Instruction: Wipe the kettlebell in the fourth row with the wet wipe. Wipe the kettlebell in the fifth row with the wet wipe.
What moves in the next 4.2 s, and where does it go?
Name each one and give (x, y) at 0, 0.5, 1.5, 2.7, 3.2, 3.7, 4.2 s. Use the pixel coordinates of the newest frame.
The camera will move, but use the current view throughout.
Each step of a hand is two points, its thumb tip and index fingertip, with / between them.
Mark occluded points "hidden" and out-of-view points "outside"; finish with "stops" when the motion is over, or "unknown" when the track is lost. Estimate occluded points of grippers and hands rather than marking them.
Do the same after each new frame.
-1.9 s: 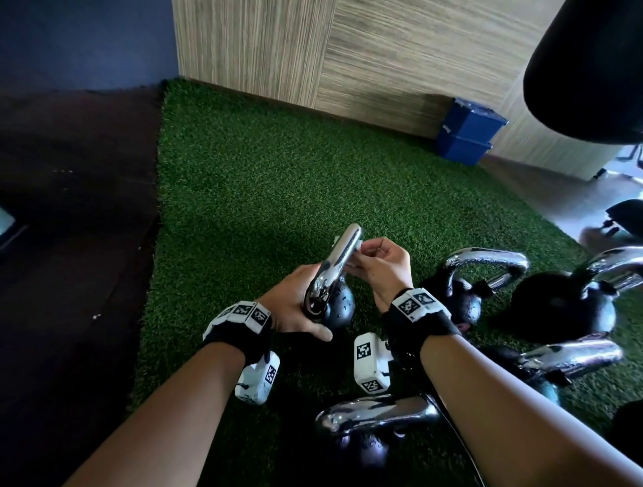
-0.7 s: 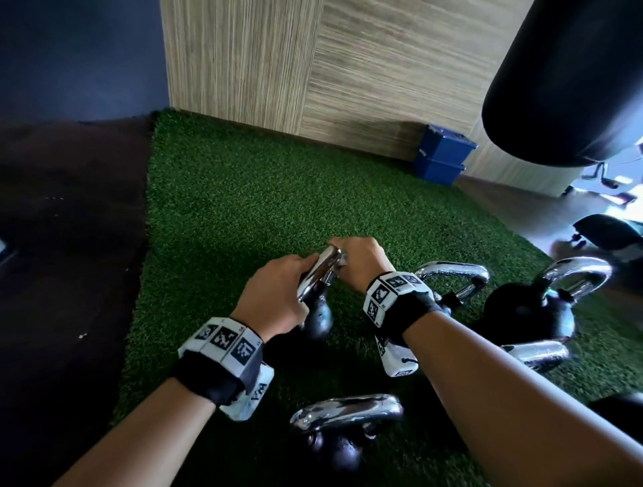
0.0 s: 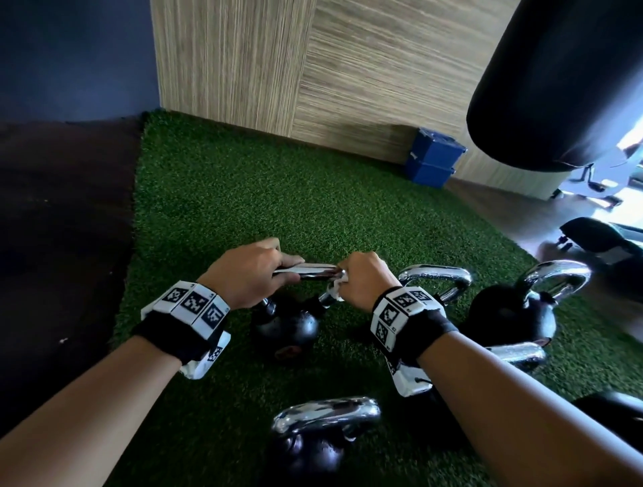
black kettlebell with chrome handle: (289, 317) (307, 306) stops
black kettlebell with chrome handle: (434, 289) (434, 289) (434, 289) (438, 310) (429, 308) (437, 308) (437, 308)
white wet wipe: (337, 286) (422, 245) (471, 259) (467, 282) (461, 291) (444, 306) (468, 243)
left hand: (302, 272)/(305, 253) (344, 275)/(341, 242) (397, 306)/(366, 288) (428, 317)/(386, 306) (414, 315)/(370, 306) (375, 318)/(369, 312) (446, 220)/(434, 216)
right hand: (338, 286)/(338, 282) (431, 240)/(424, 245) (475, 260)/(464, 250) (475, 266)/(475, 270) (469, 284)/(464, 277) (450, 309)/(449, 298) (471, 247)/(477, 225)

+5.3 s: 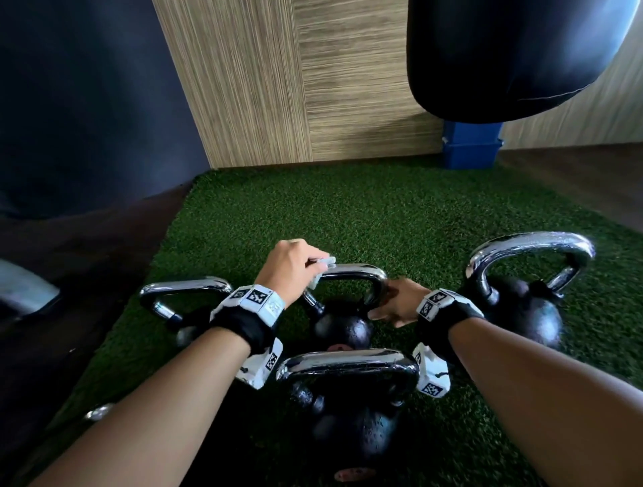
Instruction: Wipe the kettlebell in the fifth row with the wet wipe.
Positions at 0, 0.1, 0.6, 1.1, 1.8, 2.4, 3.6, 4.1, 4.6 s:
white wet wipe: (321, 268) (305, 272) (296, 279) (311, 315) (336, 292) (356, 273) (337, 288) (339, 321) (341, 336)
left hand: (323, 263)/(325, 251) (308, 262)/(309, 255) (289, 273)/(290, 268) (304, 311)/(302, 306) (334, 282)/(335, 279) (338, 265)/(337, 258) (331, 284)/(334, 289) (334, 319)/(341, 314) (335, 334)/(340, 327)
right hand: (370, 319)/(372, 301) (362, 317)/(365, 302) (360, 314)/(367, 304) (363, 314)/(370, 304) (375, 327)/(359, 330) (351, 319)/(358, 310) (353, 318)/(358, 309) (354, 319)/(360, 309) (360, 322)/(361, 305)

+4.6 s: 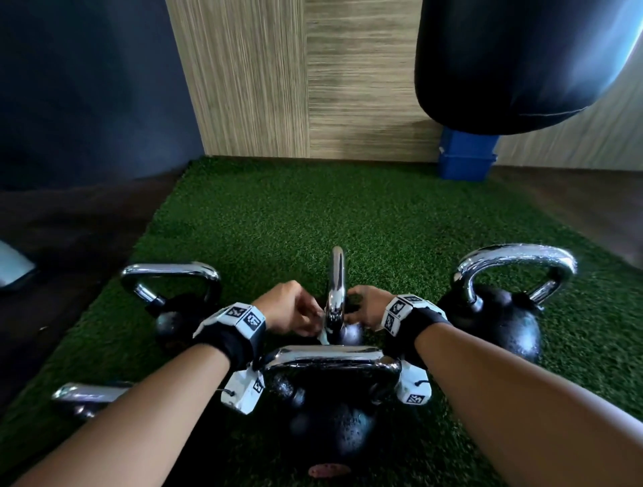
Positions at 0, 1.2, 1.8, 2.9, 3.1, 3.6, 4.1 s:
black kettlebell with chrome handle: (339, 309) (336, 307) (339, 309) (334, 304) (331, 305) stops
white wet wipe: (323, 331) (355, 252) (345, 277) (343, 266) (335, 272) (316, 286) (329, 314)
left hand: (317, 329)/(322, 323) (302, 324)/(312, 281) (342, 340)/(344, 315) (337, 333)/(327, 313) (335, 329)/(329, 303) (334, 325)/(328, 290) (329, 327)/(332, 317)
right hand: (343, 320)/(346, 303) (357, 255)/(355, 245) (343, 277)/(343, 271) (339, 254)/(336, 244) (333, 261)/(328, 251) (323, 285)/(325, 272) (329, 311)/(325, 295)

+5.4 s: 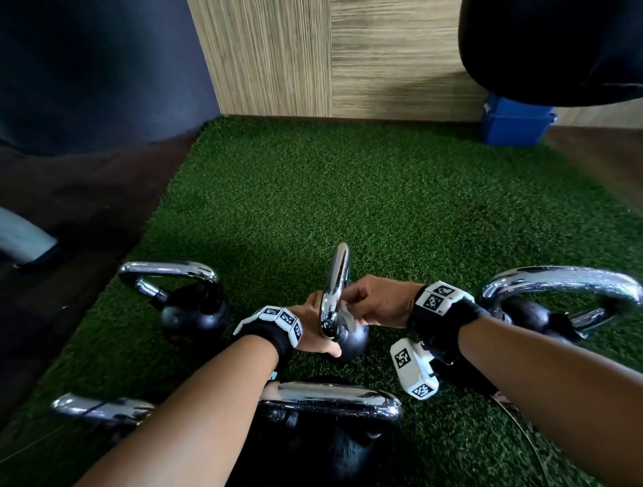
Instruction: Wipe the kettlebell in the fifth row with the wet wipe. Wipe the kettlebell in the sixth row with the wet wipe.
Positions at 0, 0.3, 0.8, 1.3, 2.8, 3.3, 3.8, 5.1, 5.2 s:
white wet wipe: (347, 316) (342, 304) (335, 285) (329, 269) (361, 285) (368, 309) (385, 300) (351, 418) (352, 420)
left hand: (338, 353)/(336, 330) (337, 353)/(335, 305) (339, 352)/(327, 293) (341, 355)/(331, 298) (318, 308)/(318, 264) (312, 291)/(336, 263) (229, 341)/(267, 328) (308, 446)/(305, 389) (307, 447)/(304, 387)
right hand: (344, 317)/(330, 318) (336, 308)/(324, 300) (335, 287)/(337, 277) (348, 259)/(355, 263) (369, 262)/(367, 262) (365, 283)/(371, 281) (390, 293)/(376, 281) (351, 404)/(334, 392) (353, 405)/(337, 396)

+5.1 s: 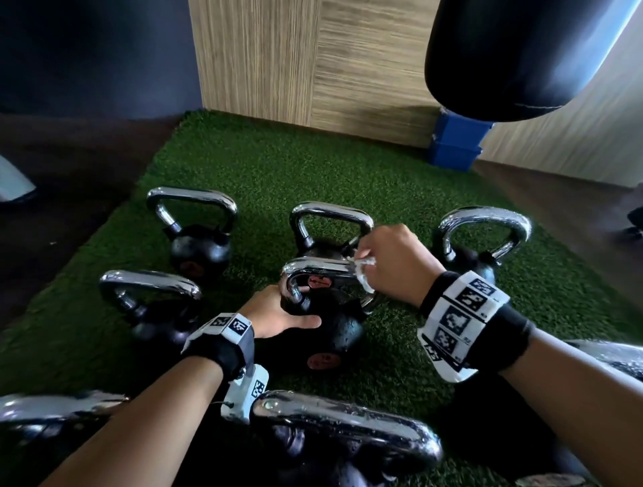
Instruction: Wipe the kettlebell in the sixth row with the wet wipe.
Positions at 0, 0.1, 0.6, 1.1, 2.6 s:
white wet wipe: (364, 272) (365, 273) (390, 286) (371, 316) hidden
left hand: (320, 319)/(312, 290) (319, 319)/(312, 289) (318, 319)/(307, 289) (320, 322)/(299, 300) (341, 254)/(344, 240)
right hand: (365, 261)/(352, 257) (367, 261)/(354, 259) (397, 282)/(394, 281) (380, 313)/(381, 308) (349, 311)/(357, 295)

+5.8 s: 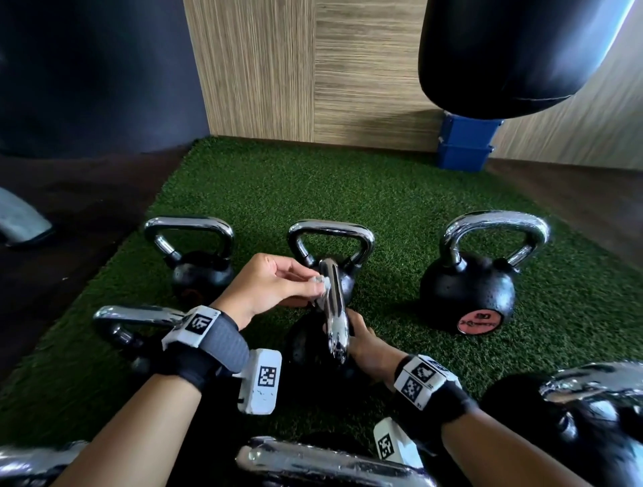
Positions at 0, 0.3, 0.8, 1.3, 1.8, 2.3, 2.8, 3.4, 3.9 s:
white wet wipe: (320, 287) (324, 307) (322, 351) (320, 357) (312, 262) (334, 271) (349, 290) (343, 276) (341, 273)
left hand: (322, 291)/(320, 280) (324, 316)/(319, 304) (326, 363)/(320, 343) (327, 367)/(324, 350) (302, 265)/(304, 259) (304, 261)/(323, 263) (357, 390)/(330, 303) (337, 382)/(332, 316) (337, 373)/(333, 326)
right hand: (329, 331)/(338, 310) (320, 327)/(336, 308) (324, 333)/(341, 309) (333, 335)/(335, 317) (320, 287)/(319, 250) (335, 272)/(337, 256) (350, 290)/(353, 280) (341, 275)/(339, 268) (346, 276)/(342, 261)

